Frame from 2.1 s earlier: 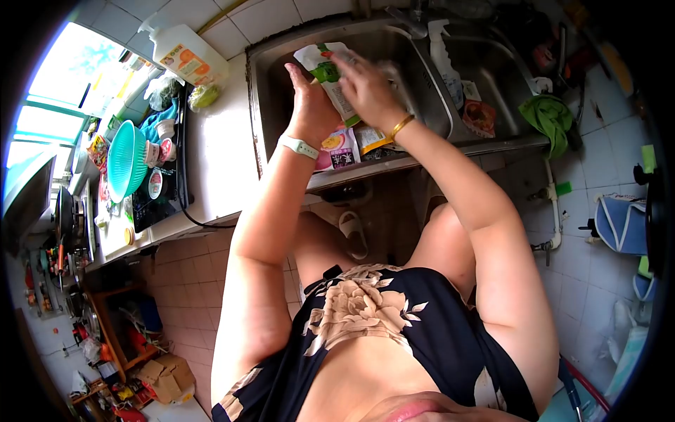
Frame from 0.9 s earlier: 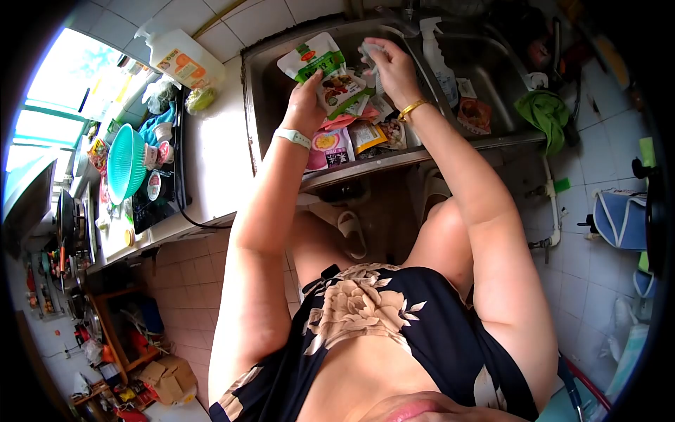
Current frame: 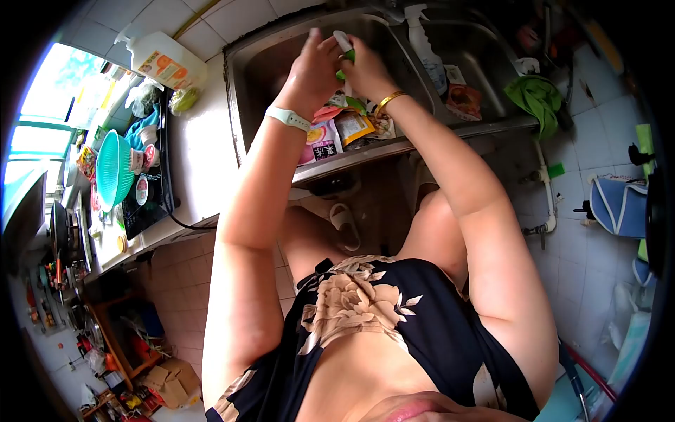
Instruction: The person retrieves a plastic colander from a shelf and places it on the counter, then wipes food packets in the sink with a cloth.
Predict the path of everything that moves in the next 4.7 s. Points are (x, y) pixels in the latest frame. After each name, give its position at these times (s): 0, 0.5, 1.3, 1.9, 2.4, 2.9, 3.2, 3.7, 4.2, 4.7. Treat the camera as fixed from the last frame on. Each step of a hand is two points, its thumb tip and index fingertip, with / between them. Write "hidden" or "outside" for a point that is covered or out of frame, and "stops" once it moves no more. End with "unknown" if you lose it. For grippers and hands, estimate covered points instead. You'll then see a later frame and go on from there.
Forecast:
grey wiping cloth: hidden hidden hidden (374, 43) (337, 43) (358, 79) (357, 49) (331, 53) (445, 29) (468, 29)
green and white snack pouch: (346, 65) (352, 73) (473, 78) (474, 102) (474, 102) (474, 102) (474, 102) (474, 102) hidden hidden
green and white snack pouch: hidden hidden (337, 79) (339, 63) (331, 67) (316, 53) (328, 41) (308, 60) (407, 33) (468, 99)
pink strawberry jelly pouch: (328, 112) (328, 112) (328, 112) (328, 112) (328, 112) (328, 112) (328, 112) (328, 112) (328, 112) (331, 98)
left hand: (323, 36)/(346, 40) (340, 35)/(335, 32) (342, 98)/(323, 92) (335, 74)/(330, 71) (331, 76)/(334, 66) (315, 63)/(318, 54) (319, 59)/(314, 55) (298, 62)/(318, 54) (329, 77)/(325, 77) (318, 107)/(314, 108)
right hand: (343, 59)/(350, 38) (344, 60)/(346, 48) (482, 57)/(495, 54) (371, 42)/(362, 28) (339, 55)/(330, 36) (341, 49)/(340, 47) (342, 53)/(347, 46) (329, 58)/(327, 44) (424, 33)/(433, 24) (468, 28)/(470, 24)

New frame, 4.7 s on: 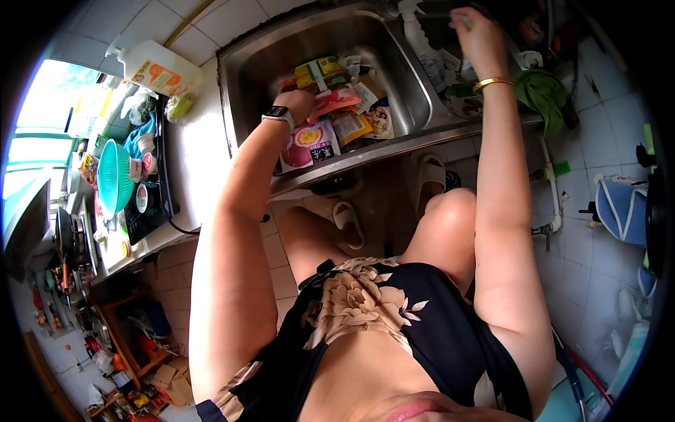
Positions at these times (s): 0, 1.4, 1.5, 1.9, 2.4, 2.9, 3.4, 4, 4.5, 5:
grey wiping cloth: (465, 22) (375, 88) (366, 49) (379, 37) (356, 49) (365, 65) (367, 58) (357, 51) (301, 88) (390, 29)
pink strawberry jelly pouch: (323, 101) (313, 74) (312, 74) (320, 65) (325, 92) (310, 82) (312, 83) (321, 79) (317, 66) (343, 62)
left hand: (314, 108)/(310, 109) (276, 69)/(297, 61) (270, 72)/(290, 63) (305, 76)/(306, 70) (330, 79)/(323, 74) (301, 64)/(302, 60) (298, 70)/(309, 65) (297, 66)/(308, 62) (280, 58)/(312, 54) (326, 52)/(331, 48)
right hand: (464, 21)/(467, 17) (341, 54)/(340, 56) (342, 56)/(343, 49) (354, 45)/(357, 31) (339, 64)/(338, 54) (338, 67)/(340, 66) (349, 34)/(349, 26) (335, 57)/(340, 50) (308, 94)/(296, 77) (381, 32)/(378, 22)

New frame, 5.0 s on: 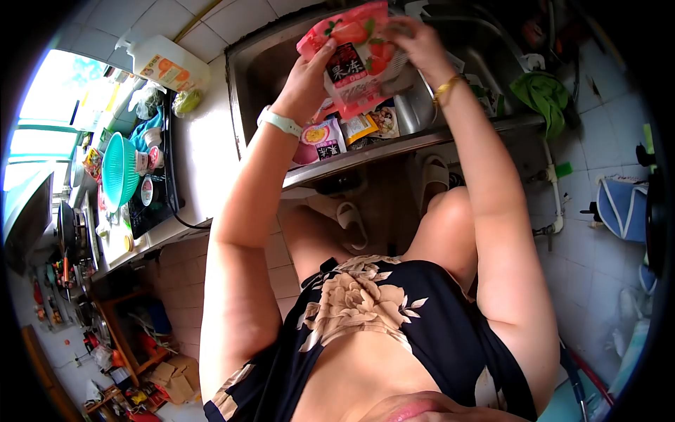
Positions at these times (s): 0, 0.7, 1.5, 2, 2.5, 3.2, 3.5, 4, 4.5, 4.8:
grey wiping cloth: (397, 30) (459, 18) (319, 59) (341, 83) (335, 83) (356, 67) (338, 78) (343, 56) (301, 77) (353, 57)
pink strawberry jelly pouch: (353, 59) (466, 95) stops
pink lychee jelly pouch: hidden (343, 98) (307, 52) (321, 73) (335, 87) (323, 64) (308, 58) (318, 87) (324, 69) (318, 80)
left hand: (335, 50)/(340, 46) (334, 105)/(329, 100) (288, 60)/(303, 58) (312, 75)/(322, 70) (316, 82)/(327, 78) (349, 105)/(293, 60) (341, 95)/(300, 56) (309, 77)/(312, 69) (285, 68)/(304, 62) (279, 69)/(298, 61)
right hand: (388, 33)/(385, 22) (459, 16)/(454, 9) (324, 55)/(316, 31) (341, 48)/(335, 38) (326, 55)/(321, 51) (347, 43)/(347, 38) (328, 52)/(332, 43) (358, 35)/(356, 32) (308, 93)/(296, 80) (356, 57)/(348, 48)

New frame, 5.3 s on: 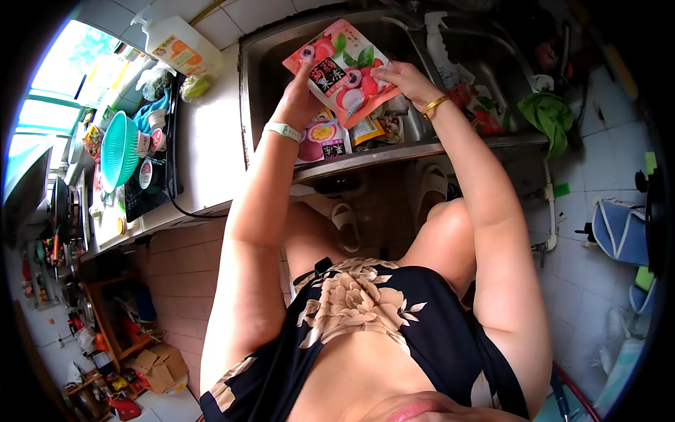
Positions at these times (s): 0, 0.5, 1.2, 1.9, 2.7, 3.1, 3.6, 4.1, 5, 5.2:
grey wiping cloth: hidden hidden hidden (525, 58) (429, 57) (427, 59) (411, 68) (405, 77) stops
pink lychee jelly pouch: (343, 73) (352, 58) (354, 65) (486, 109) stops
white sachet with yellow edge: hidden hidden hidden (374, 104) (374, 104) (377, 97) (348, 97) (366, 210) hidden hidden
left hand: (315, 60)/(333, 61) (349, 86)/(348, 85) (335, 73)/(340, 75) (328, 87)/(321, 82) (370, 101)/(369, 93) (376, 101)/(375, 92) (343, 105)/(353, 105) (358, 210)/(364, 212) (374, 142)/(374, 117) (371, 140)/(371, 117)
right hand: (373, 74)/(376, 79) (383, 68)/(378, 74) (373, 82)/(376, 87) (511, 50)/(523, 55) (421, 58)/(430, 57) (419, 59)/(426, 56) (403, 72)/(410, 67) (398, 79)/(403, 75) (404, 79)/(407, 76) (404, 78)/(408, 75)

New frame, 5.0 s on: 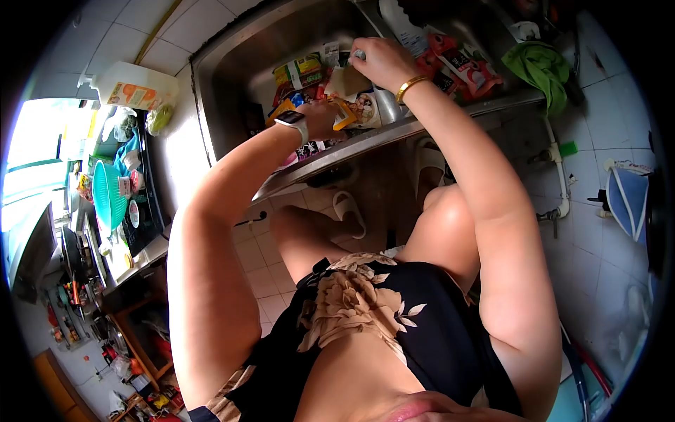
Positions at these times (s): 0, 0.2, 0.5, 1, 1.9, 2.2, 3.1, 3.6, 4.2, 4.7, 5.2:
grey wiping cloth: (360, 55) (359, 55) (358, 59) (359, 57) (359, 63) (360, 63) (356, 64) (320, 52) (262, 67) (330, 27) (408, 1)
clear plastic wrapper: (346, 81) (346, 81) (345, 82) (313, 60) (104, 150) (121, 154) stops
purple passion fruit jelly pouch: (304, 151) (304, 151) (304, 151) (304, 151) (304, 151) (304, 151) (295, 133) (293, 80) (252, 70) (284, 76) (331, 38)
left hand: (344, 132)/(340, 105) (341, 131)/(338, 105) (328, 94)/(333, 84) (286, 53)/(288, 49) (91, 146)/(90, 149) (96, 149)/(92, 151) (289, 118)/(286, 108) (256, 72)/(273, 69) (250, 70)/(274, 51) (242, 76)/(269, 54) (260, 91)/(264, 89)
right hand: (355, 58)/(360, 53) (356, 57)/(361, 53) (358, 61)/(361, 57) (357, 60)/(360, 56) (349, 64)/(356, 60) (349, 65)/(354, 60) (351, 65)/(356, 60) (313, 50)/(313, 35) (267, 86)/(267, 58) (308, 51)/(296, 72) outside

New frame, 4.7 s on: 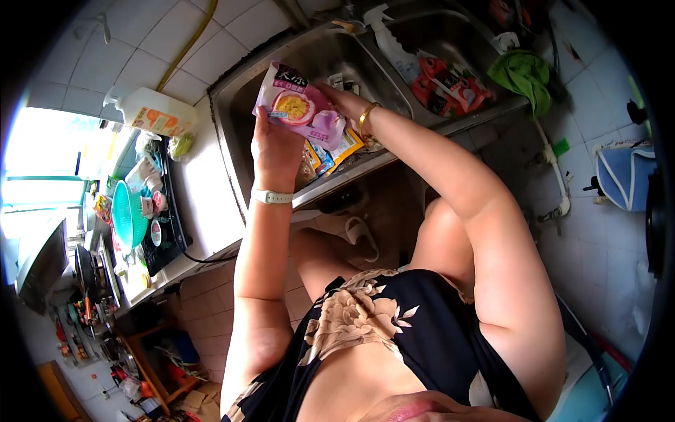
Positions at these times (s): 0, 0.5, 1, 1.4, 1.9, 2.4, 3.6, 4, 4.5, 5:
grey wiping cloth: (335, 62) (397, 32) (487, 39) (433, 33) (417, 39) (405, 42) (383, 47) (378, 49) (362, 60) (352, 77)
purple passion fruit jelly pouch: (298, 105) (336, 72) (416, 85) stops
clear stained plastic bag: (307, 164) (307, 164) (298, 169) (297, 169) (295, 171) (243, 142) (141, 172) stops
yellow seasoning packet with food picture: (292, 149) (292, 149) (292, 149) (292, 149) (292, 149) (292, 149) (292, 149) (304, 163) (289, 125) (282, 126)
left hand: (263, 105)/(284, 87) (277, 120)/(280, 118) (305, 151)/(314, 137) (303, 139)/(304, 129) (298, 147)/(300, 146) (228, 129)/(227, 126) (206, 133)/(207, 120) (304, 145)/(315, 139) (286, 134)/(280, 125) (266, 118)/(275, 117)
right hand: (317, 83)/(306, 102) (376, 33)/(380, 28) (472, 37)/(489, 36) (422, 34)/(428, 24) (406, 42)/(409, 32) (395, 43)/(397, 33) (373, 50)/(374, 40) (369, 54)/(369, 43) (353, 69)/(353, 56) (344, 89)/(344, 74)

